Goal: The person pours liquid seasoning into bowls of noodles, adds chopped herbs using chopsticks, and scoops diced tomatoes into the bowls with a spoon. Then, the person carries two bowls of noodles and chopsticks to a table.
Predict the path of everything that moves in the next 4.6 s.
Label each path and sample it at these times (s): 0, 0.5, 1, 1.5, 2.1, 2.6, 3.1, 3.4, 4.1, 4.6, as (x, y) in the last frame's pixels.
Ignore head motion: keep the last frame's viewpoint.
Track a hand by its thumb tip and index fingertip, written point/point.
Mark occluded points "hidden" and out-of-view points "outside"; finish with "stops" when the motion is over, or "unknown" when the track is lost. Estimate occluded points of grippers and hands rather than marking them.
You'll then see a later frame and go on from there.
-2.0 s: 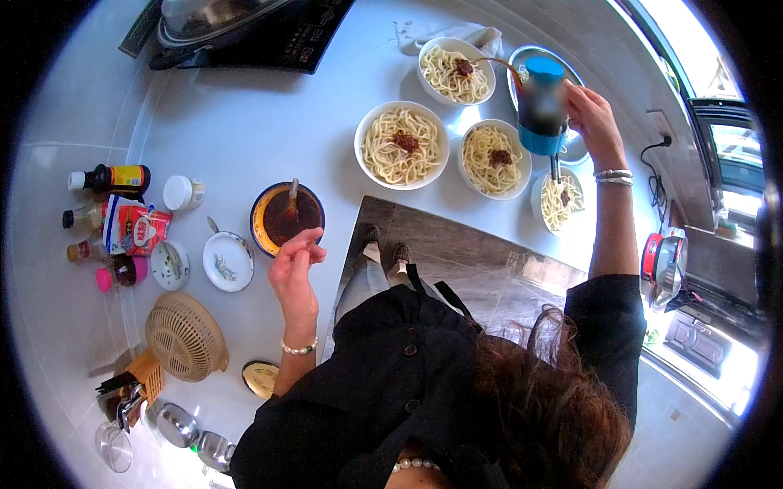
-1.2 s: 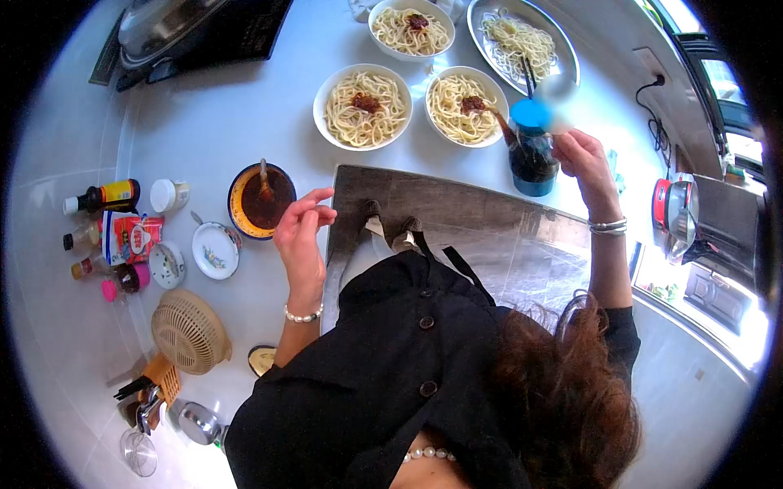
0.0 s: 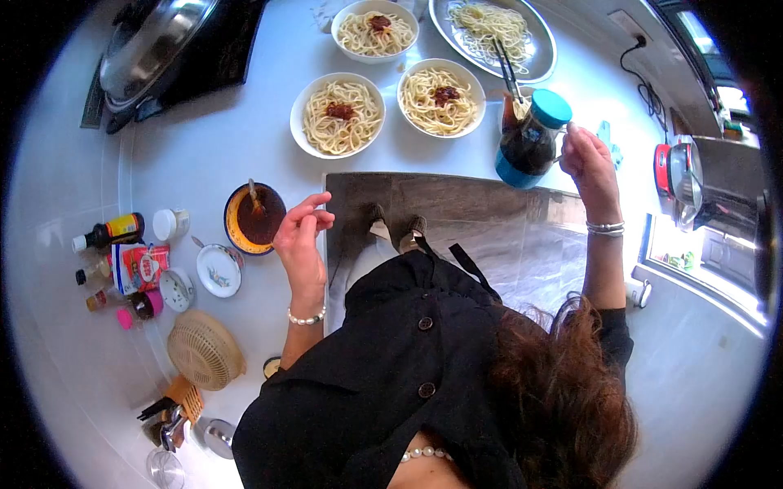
glass seasoning cruet with blue lid and base: (531, 141) (594, 180) (593, 176) (596, 181) (611, 141) (473, 70) (152, 367) (114, 356) (134, 329) (133, 325)
left hand: (310, 214)/(315, 208) (342, 204)/(348, 197) (349, 204)/(355, 196) (355, 202)/(363, 196) (380, 179)/(396, 176) (312, 344)/(312, 330) (280, 444)/(275, 438) (278, 451)/(273, 446) (275, 442)/(269, 438) (221, 403)/(212, 395)
right hand: (577, 128)/(574, 150) (620, 167)/(613, 183) (613, 157)/(608, 174) (619, 167)/(612, 182) (646, 166)/(636, 163) (558, 64)/(558, 86) (139, 381)/(158, 381) (105, 362)/(114, 363) (125, 337)/(136, 336) (146, 333)/(147, 317)

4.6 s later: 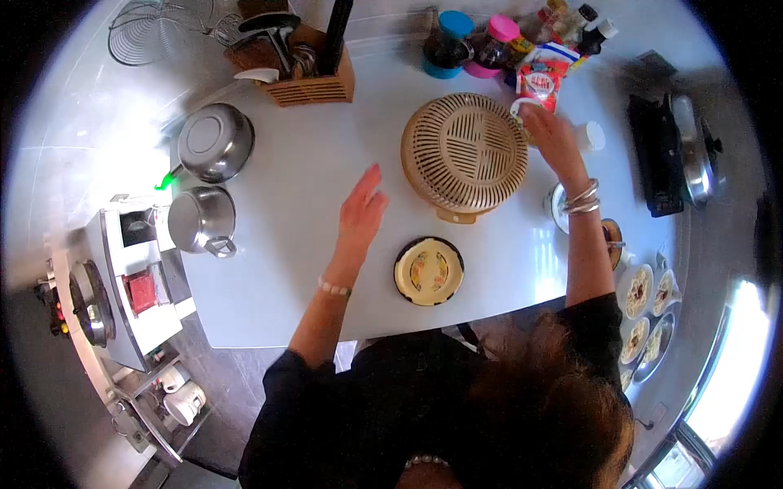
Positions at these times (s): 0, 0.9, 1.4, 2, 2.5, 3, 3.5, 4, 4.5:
beige plastic colander basket: (465, 154) (327, 250) (323, 244) (318, 227) stops
blue-rimmed bowl of chopped herbs and peppers: hidden (475, 158) (481, 159) (491, 242) (456, 243) (279, 311) (272, 299) (270, 287) (268, 283)
left hand: (383, 196)/(377, 172) (305, 304)/(298, 311) (330, 314)/(329, 316) (418, 269)/(426, 235) (392, 289)/(403, 264) (271, 366)/(271, 336) (266, 353)/(270, 323) (264, 342)/(269, 313) (264, 336)/(269, 308)
right hand: (524, 113)/(520, 109) (443, 238)/(432, 238) (505, 192)/(501, 184) (531, 285)/(527, 261) (579, 281)/(564, 272) (393, 53)/(397, 63) (333, 79)/(358, 47) (352, 45)/(355, 29) outside

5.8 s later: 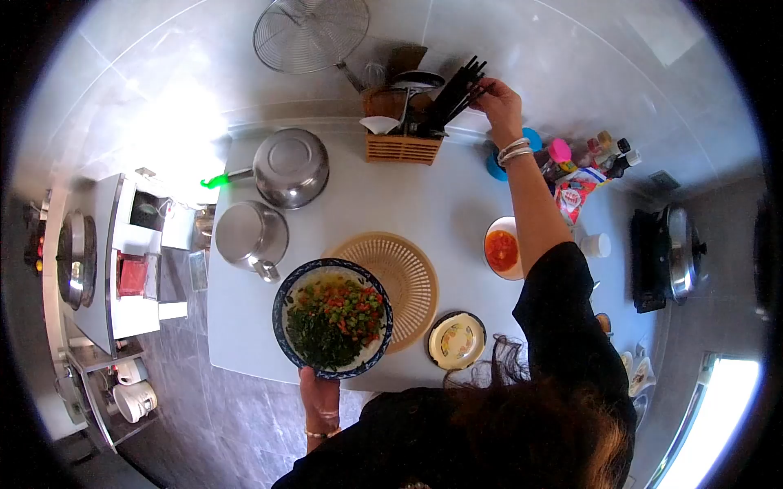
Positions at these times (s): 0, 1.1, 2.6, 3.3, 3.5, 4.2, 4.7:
blue-rimmed bowl of chopped herbs and peppers: (332, 318) (341, 320) (346, 295) (341, 293) (344, 301) (380, 313) (371, 306)
pair of black chopsticks: (460, 105) (548, 200) (509, 252) stops
pair of black chopsticks: hidden hidden (468, 104) (593, 152) (633, 176) (514, 326) (536, 329)
left hand: (304, 366)/(311, 341) (314, 367)/(321, 342) (314, 338)/(322, 317) (310, 338)/(317, 318) (309, 348)/(319, 325) (338, 356)/(350, 334) (333, 356)/(336, 324)
right hand: (474, 89)/(472, 81) (616, 192)/(611, 190) (480, 87)/(480, 77) (566, 78)/(566, 77) (666, 193)/(664, 186) (555, 348)/(550, 345) (574, 277)/(572, 268)

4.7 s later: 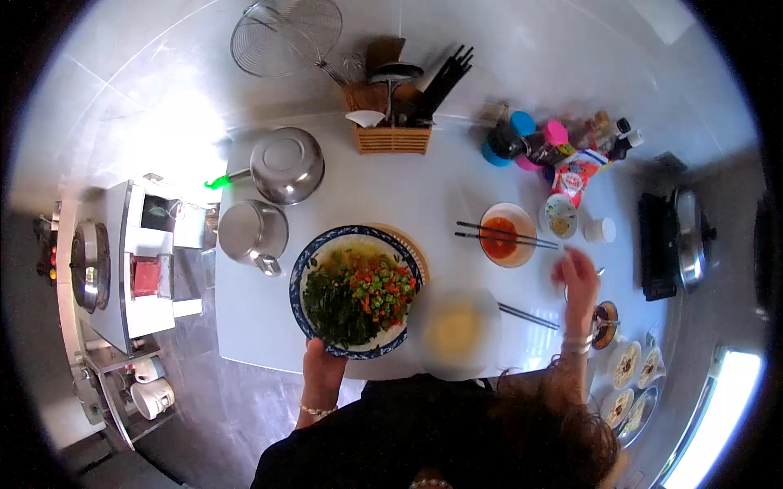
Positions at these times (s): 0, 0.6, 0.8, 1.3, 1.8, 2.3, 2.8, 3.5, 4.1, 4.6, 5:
blue-rimmed bowl of chopped herbs and peppers: (356, 291) (344, 275) (347, 271) (350, 273) (356, 283) (377, 298) (365, 284) (361, 266) stops
pair of black chopsticks: hidden (445, 97) (443, 95) (449, 89) (621, 240) (520, 310) (528, 309) stops
pair of black chopsticks: hidden hidden hidden hidden hidden hidden hidden (437, 96) (439, 99) (442, 100) (467, 83)
left hand: (318, 339)/(325, 309) (311, 318)/(322, 296) (316, 312)/(326, 293) (317, 315)/(327, 293) (317, 326)/(330, 305) (332, 336)/(345, 314) (328, 326)/(337, 299) (335, 300)/(338, 281) (332, 300)/(337, 282) (330, 304)/(335, 284) (324, 306)/(333, 286)
right hand: (567, 259)/(566, 250) (460, 83)/(461, 73) (455, 83)/(458, 79) (466, 72)/(472, 74) (647, 252)/(651, 246) (565, 323)/(562, 321) (571, 275)/(566, 271) (461, 85)/(463, 78) (460, 91)/(458, 80) (459, 89)/(461, 84) (489, 63)/(499, 72)

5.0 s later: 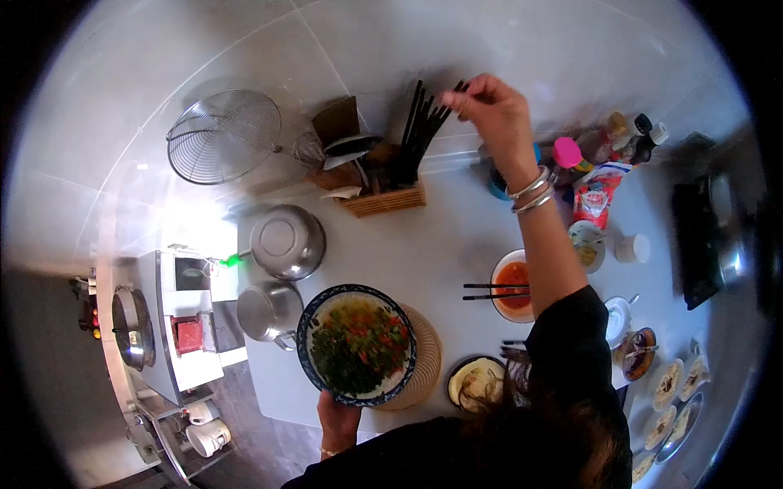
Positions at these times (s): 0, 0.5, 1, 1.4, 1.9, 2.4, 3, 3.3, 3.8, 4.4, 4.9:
blue-rimmed bowl of chopped herbs and peppers: (356, 345) (364, 365) (393, 377) (400, 382) (374, 376) (362, 347) (503, 367) (601, 400) (658, 409) (667, 380) (670, 371)
pair of black chopsticks: (438, 120) (613, 270) (561, 370) (554, 370) (544, 355) stops
pair of long black cooking chopsticks: hidden hidden hidden hidden hidden (669, 431) (669, 431) (669, 431) (686, 434) (675, 480) (665, 430)
left hand: (326, 388)/(338, 362) (329, 407)/(340, 382) (346, 415)/(363, 395) (359, 416)/(373, 398) (330, 413)/(348, 399) (320, 391)/(337, 367) (450, 409)/(458, 379) (575, 435)/(581, 409) (647, 421)/(647, 404) (656, 390)/(657, 376) (657, 384)/(659, 364)
right hand: (446, 97)/(463, 104) (693, 291)/(691, 285) (605, 387)/(602, 383) (589, 382)/(589, 375) (580, 370)/(590, 361) (575, 381)/(588, 370) (656, 462)/(663, 457) (677, 445)/(680, 433) (685, 434)/(687, 431) (680, 479)/(686, 469) (665, 443)/(670, 436)

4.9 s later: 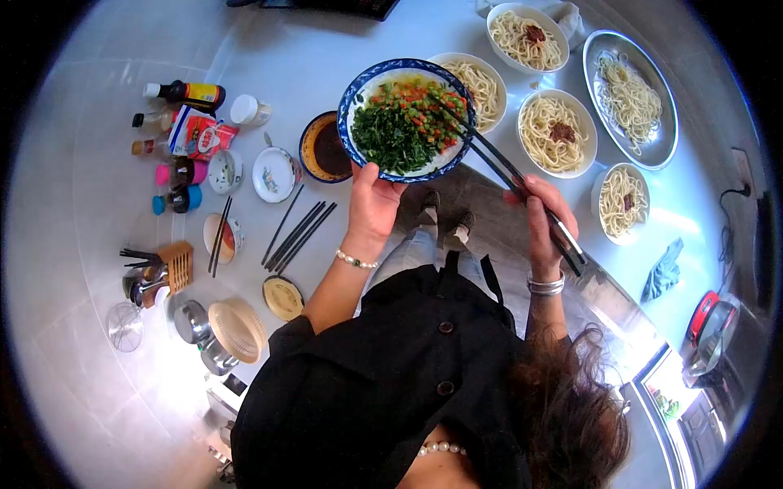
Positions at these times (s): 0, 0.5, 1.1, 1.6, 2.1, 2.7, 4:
blue-rimmed bowl of chopped herbs and peppers: (406, 121) (390, 112) (392, 130) (428, 76) (472, 26) (471, 29) (502, 80)
pair of long black cooking chopsticks: (510, 181) (490, 153) (517, 147) (575, 122) (571, 110) (565, 89) (594, 168)
left hand: (376, 164)/(370, 140) (369, 155)/(354, 131) (363, 174)/(352, 150) (382, 115)/(387, 99) (440, 50)/(436, 37) (437, 44)/(434, 32) (449, 86)/(457, 80)
right hand: (533, 200)/(529, 183) (508, 170)/(505, 158) (546, 168)/(541, 155) (617, 157)/(609, 137) (588, 127)/(587, 113) (573, 102)/(574, 90) (631, 205)/(627, 184)

